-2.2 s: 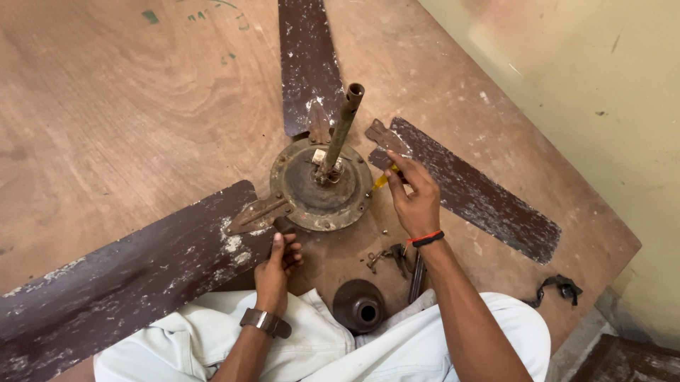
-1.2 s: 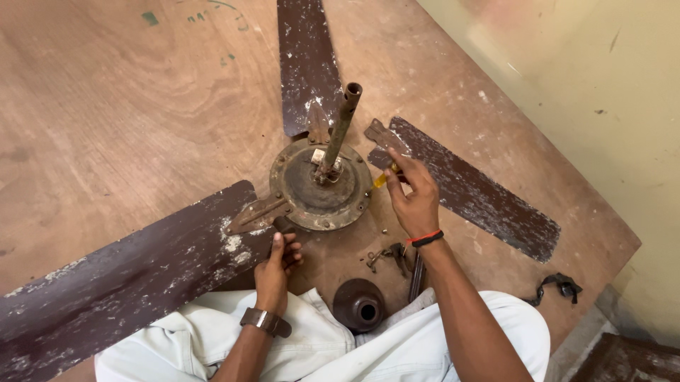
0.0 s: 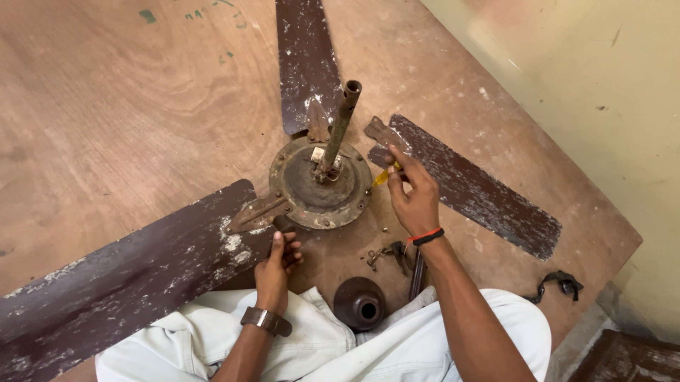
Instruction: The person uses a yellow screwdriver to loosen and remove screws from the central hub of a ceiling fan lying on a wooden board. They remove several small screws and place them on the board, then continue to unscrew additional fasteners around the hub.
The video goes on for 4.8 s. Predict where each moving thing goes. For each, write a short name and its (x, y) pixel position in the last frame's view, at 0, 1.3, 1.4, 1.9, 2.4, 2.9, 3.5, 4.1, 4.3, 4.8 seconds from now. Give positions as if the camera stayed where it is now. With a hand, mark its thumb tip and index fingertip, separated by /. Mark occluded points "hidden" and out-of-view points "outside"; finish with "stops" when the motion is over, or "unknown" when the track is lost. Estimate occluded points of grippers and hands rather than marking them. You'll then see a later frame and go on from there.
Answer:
yellow screwdriver: (385, 175) (348, 246) stops
small metal screw: (368, 191) (368, 191) (368, 191) (370, 189) (371, 190) (372, 191) (375, 194) (377, 198) (376, 198) (405, 162)
right hand: (392, 169)/(390, 146) (368, 217)/(373, 213) (382, 201)/(384, 197) (373, 189)/(373, 181) (375, 191)/(374, 185) (377, 195)/(377, 187) (378, 195)/(379, 192) (378, 198)/(374, 195) (378, 198)/(374, 195) (412, 170)/(407, 166)

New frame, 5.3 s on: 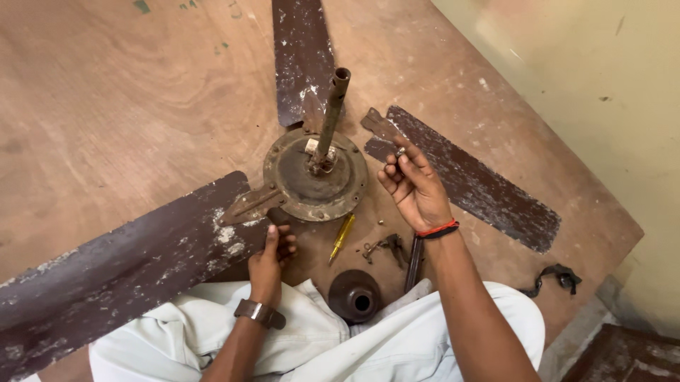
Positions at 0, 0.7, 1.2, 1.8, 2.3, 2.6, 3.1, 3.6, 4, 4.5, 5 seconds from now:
small metal screw: (401, 152) (396, 158) (353, 194) (324, 233) (316, 235) (314, 231) (314, 231) (316, 229) (314, 232) (387, 197) (375, 227)
left hand: (273, 228)/(290, 229) (277, 233)/(295, 236) (304, 246)/(314, 255) (319, 233)/(325, 237) (310, 240)/(314, 237) (308, 235)/(309, 229) (309, 235)/(311, 226) (312, 238)/(311, 228) (312, 239)/(312, 230) (316, 238)/(317, 232) (315, 237)/(317, 235)
right hand: (405, 160)/(397, 141) (407, 165)/(397, 151) (360, 194)/(351, 188) (331, 237)/(327, 228) (323, 238)/(318, 229) (321, 234)/(313, 227) (323, 233)/(319, 224) (327, 227)/(319, 222) (318, 235)/(315, 227) (391, 198)/(391, 190) (380, 227)/(376, 222)

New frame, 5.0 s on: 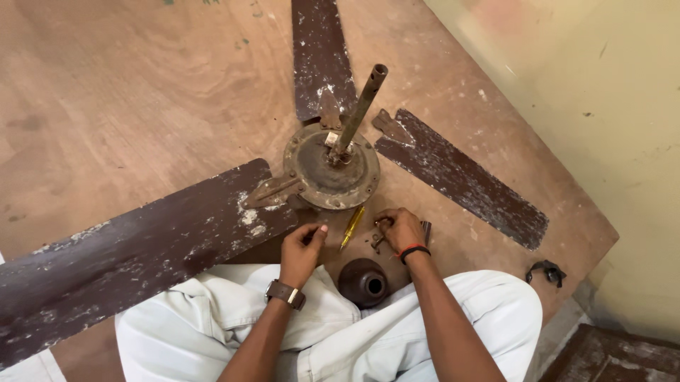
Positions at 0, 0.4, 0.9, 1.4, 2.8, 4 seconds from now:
left hand: (324, 229)/(325, 228) (322, 229)/(323, 230) (323, 236)/(321, 235) (315, 232)/(316, 230) (279, 215)/(285, 218) (279, 220)/(287, 229)
right hand: (382, 223)/(378, 219) (403, 200)/(402, 192) (386, 201)/(389, 199) (375, 201)/(374, 195) (381, 189)/(374, 190) (369, 196)/(372, 177)

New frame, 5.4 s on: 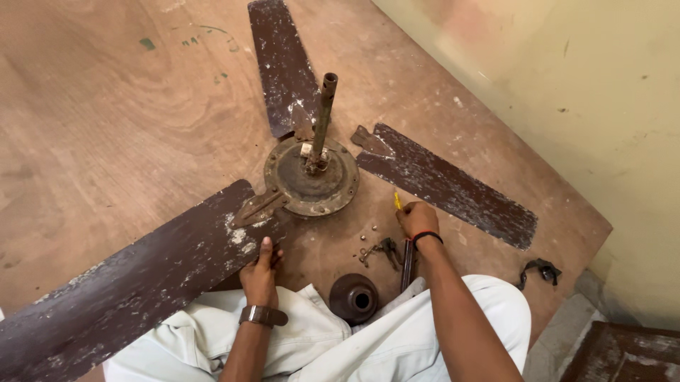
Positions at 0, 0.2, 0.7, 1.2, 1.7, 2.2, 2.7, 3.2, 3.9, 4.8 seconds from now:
yellow screwdriver: (397, 202) (395, 200) (392, 199) (387, 200) (379, 188) (361, 151) (387, 143) (414, 155) (371, 159) (381, 177)
loose brown fan blade: (448, 184) (448, 184) (448, 184) (448, 184) (448, 184) (448, 184) (448, 184) (453, 178) (453, 189) (457, 209)
right hand: (398, 212)/(402, 213) (392, 210)/(401, 210) (384, 210)/(399, 209) (379, 206)/(389, 213) (373, 194)/(382, 197) (357, 157)/(363, 163) (378, 150)/(385, 155) (396, 164)/(415, 154) (375, 167)/(372, 144) (372, 180)/(380, 171)

